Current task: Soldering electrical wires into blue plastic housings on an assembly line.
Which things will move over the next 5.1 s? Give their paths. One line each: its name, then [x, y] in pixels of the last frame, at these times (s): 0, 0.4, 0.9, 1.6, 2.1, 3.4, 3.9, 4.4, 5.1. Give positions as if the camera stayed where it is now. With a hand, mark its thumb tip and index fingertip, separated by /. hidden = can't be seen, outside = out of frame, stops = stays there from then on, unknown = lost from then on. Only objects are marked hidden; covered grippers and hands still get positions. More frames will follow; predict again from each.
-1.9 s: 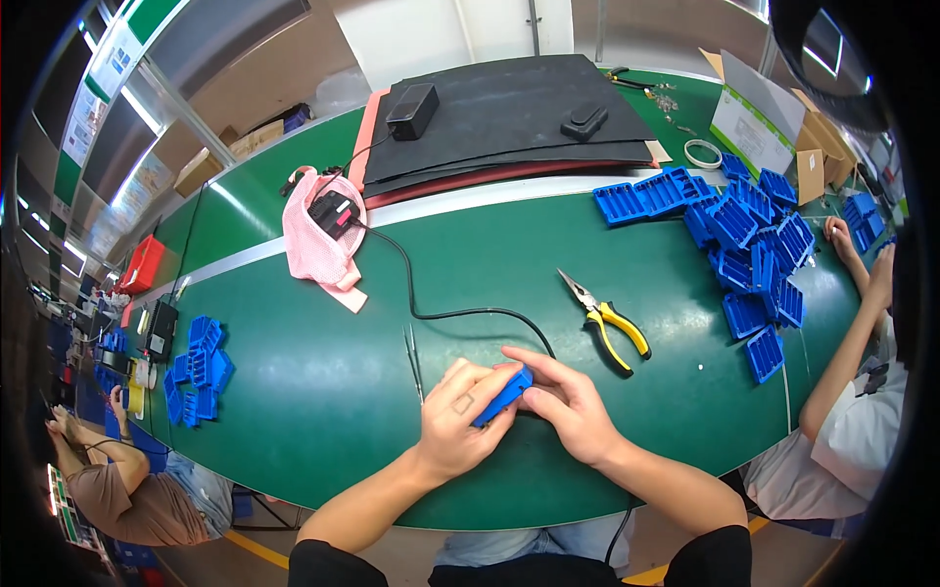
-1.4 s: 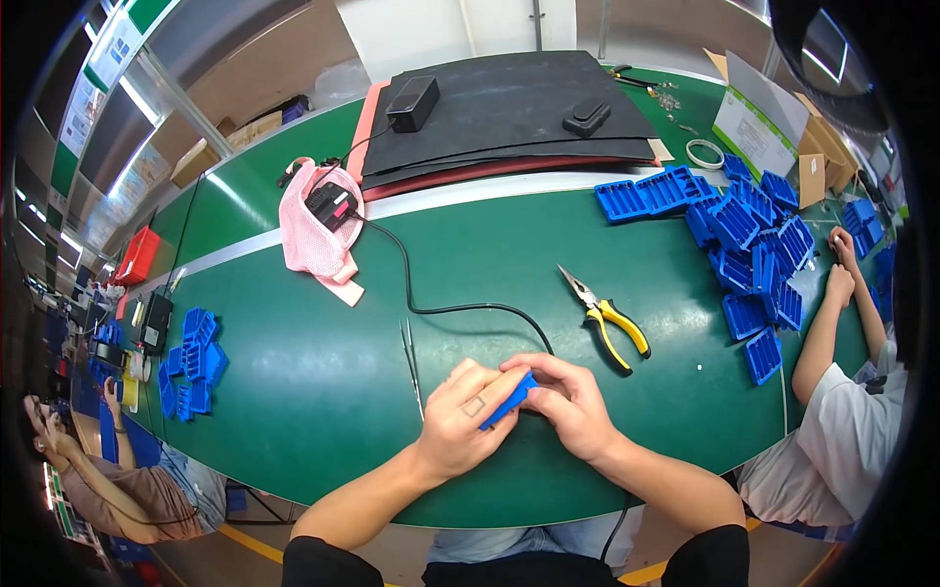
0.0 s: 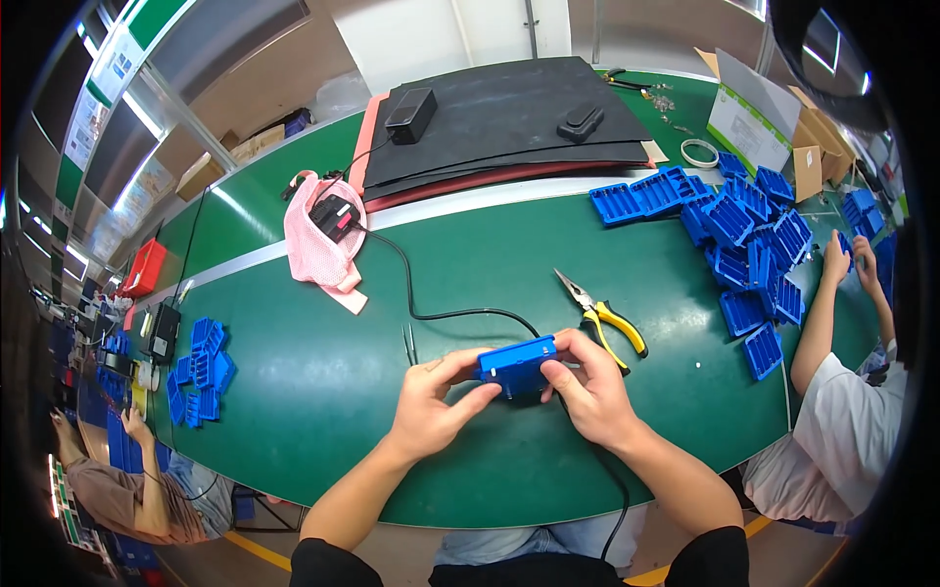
blue plastic housing: [517, 365] [509, 389] [500, 401] [501, 413] [505, 403] [511, 396] [508, 397] [502, 415] [506, 410]
left hand: [497, 390]/[497, 353] [490, 388]/[497, 357] [490, 402]/[484, 387] [495, 418]/[487, 403] [490, 407]/[488, 389] [506, 409]/[502, 371] [509, 407]/[495, 383] [501, 423]/[495, 401] [504, 428]/[505, 387]
right hand: [535, 375]/[539, 358] [511, 408]/[516, 394] [503, 426]/[505, 410] [503, 439]/[506, 417] [505, 428]/[504, 406] [508, 416]/[518, 406] [504, 417]/[515, 405] [502, 429]/[511, 414] [508, 422]/[520, 409]

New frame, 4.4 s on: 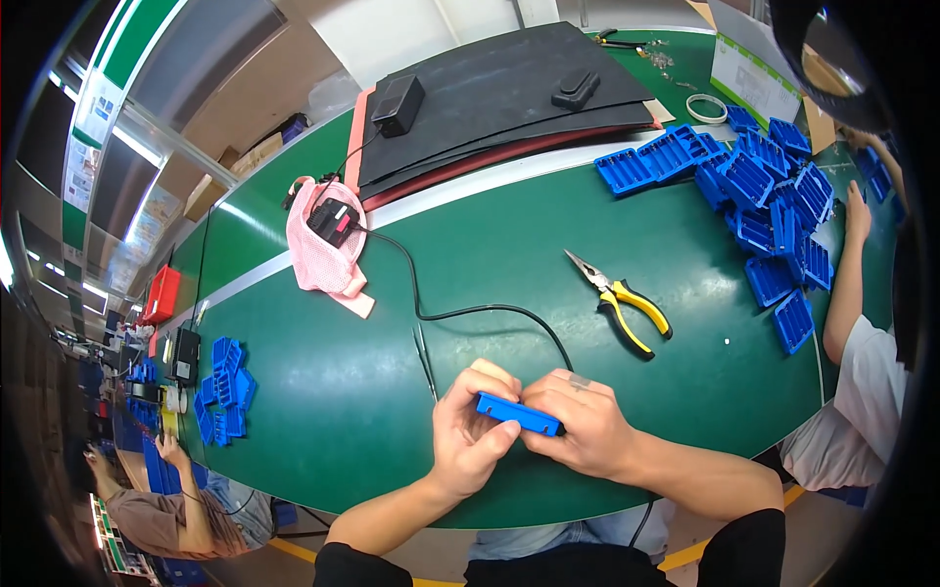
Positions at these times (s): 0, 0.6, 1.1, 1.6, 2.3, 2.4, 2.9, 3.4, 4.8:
blue plastic housing: [519, 415] [523, 410] [526, 393] [534, 376] [535, 374] [536, 373] [532, 376] [521, 389] [547, 383]
left hand: [517, 424]/[509, 401] [520, 430]/[519, 385] [528, 408]/[523, 375] [455, 374]/[468, 363] [433, 369]/[448, 371] [436, 371]/[449, 369] [452, 370]/[454, 368] [524, 402]/[514, 340] [517, 392]/[509, 370]
right hand: [521, 429]/[529, 412] [527, 421]/[537, 407] [529, 416]/[541, 400] [534, 398]/[549, 388] unknown

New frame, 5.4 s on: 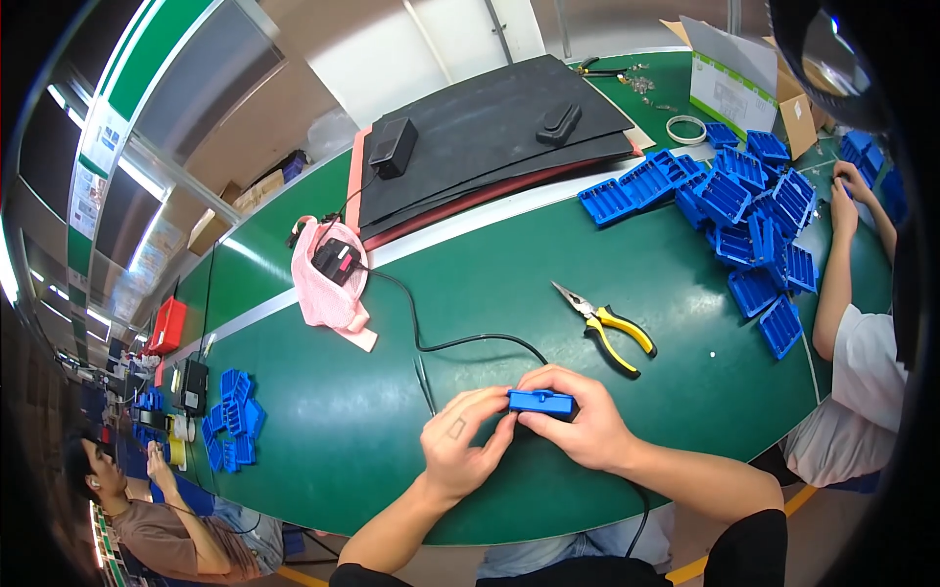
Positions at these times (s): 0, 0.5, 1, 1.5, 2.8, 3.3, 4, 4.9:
blue plastic housing: [540, 404] [539, 405] [542, 393] [537, 399] [517, 414] [523, 418] [522, 418] [506, 412]
left hand: [512, 414]/[506, 400] [506, 414]/[503, 398] [512, 414]/[508, 381] [503, 422]/[503, 391] [539, 428]/[517, 395] [537, 430]/[521, 408] [536, 428]/[523, 409] [521, 417]/[516, 393]

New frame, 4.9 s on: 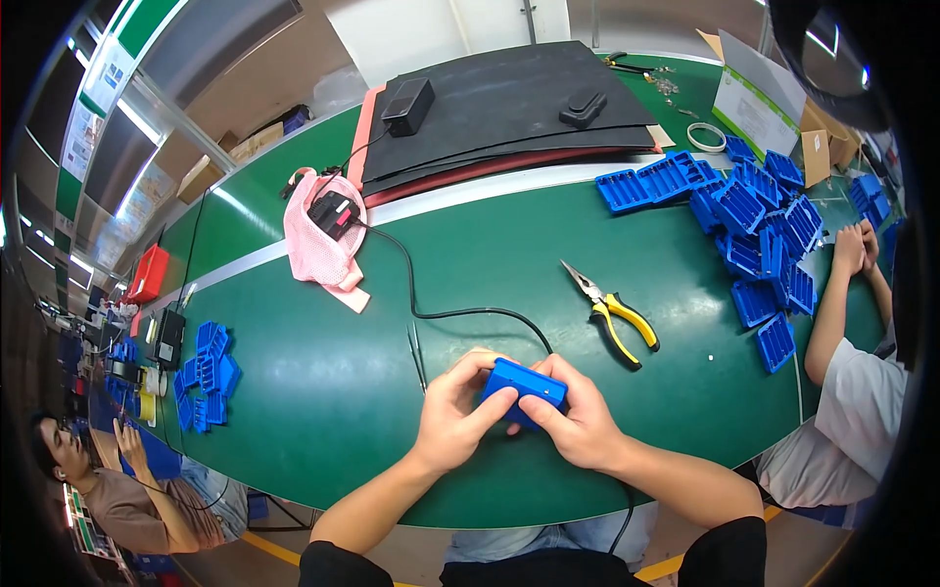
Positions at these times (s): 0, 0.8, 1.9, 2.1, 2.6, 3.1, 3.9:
blue plastic housing: [524, 392] [523, 396] [521, 415] [522, 417] [528, 422] [200, 367] [196, 313]
yellow and black needle-nose pliers: [608, 311] [608, 311] [608, 311] [608, 311] [608, 311] [608, 311] [564, 263]
left hand: [518, 398]/[514, 372] [506, 389]/[507, 372] [511, 417]/[516, 393] [512, 424]/[520, 397] [510, 434]/[508, 400] [209, 379]/[203, 365] [669, 349]/[681, 340]
right hand: [521, 402]/[527, 396] [519, 409]/[523, 396] [513, 427]/[527, 407] [514, 429]/[532, 413] [527, 431]/[535, 399] [639, 332]/[662, 308] [578, 307]/[592, 283]

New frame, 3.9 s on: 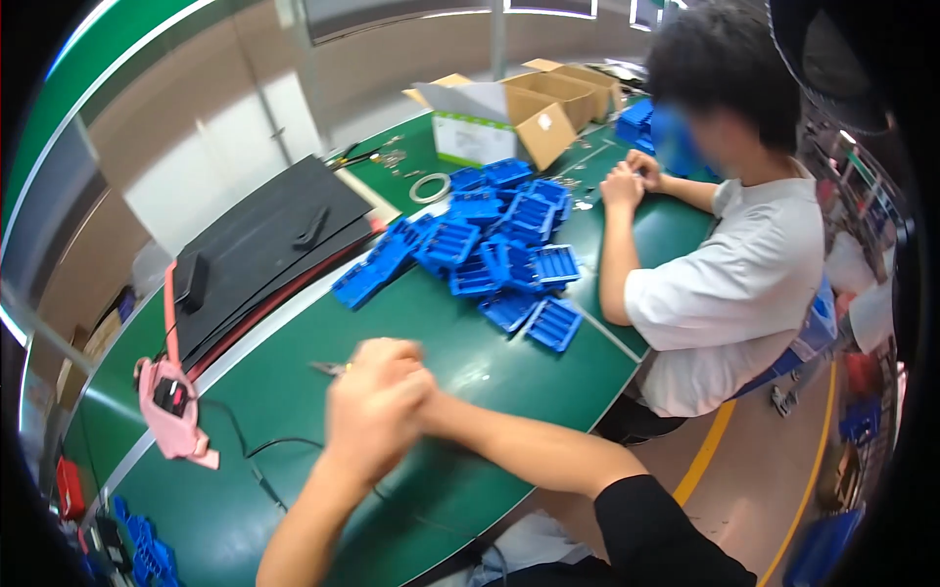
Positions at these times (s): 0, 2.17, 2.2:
blue plastic housing: [554, 324] [265, 486] [265, 486]
yellow and black needle-nose pliers: [332, 368] [318, 492] [317, 492]
left hand: [417, 398]/[418, 388] [280, 480]/[262, 456] [280, 480]/[261, 456]
right hand: [367, 394]/[368, 370] [358, 508]/[365, 511] [357, 508]/[366, 512]

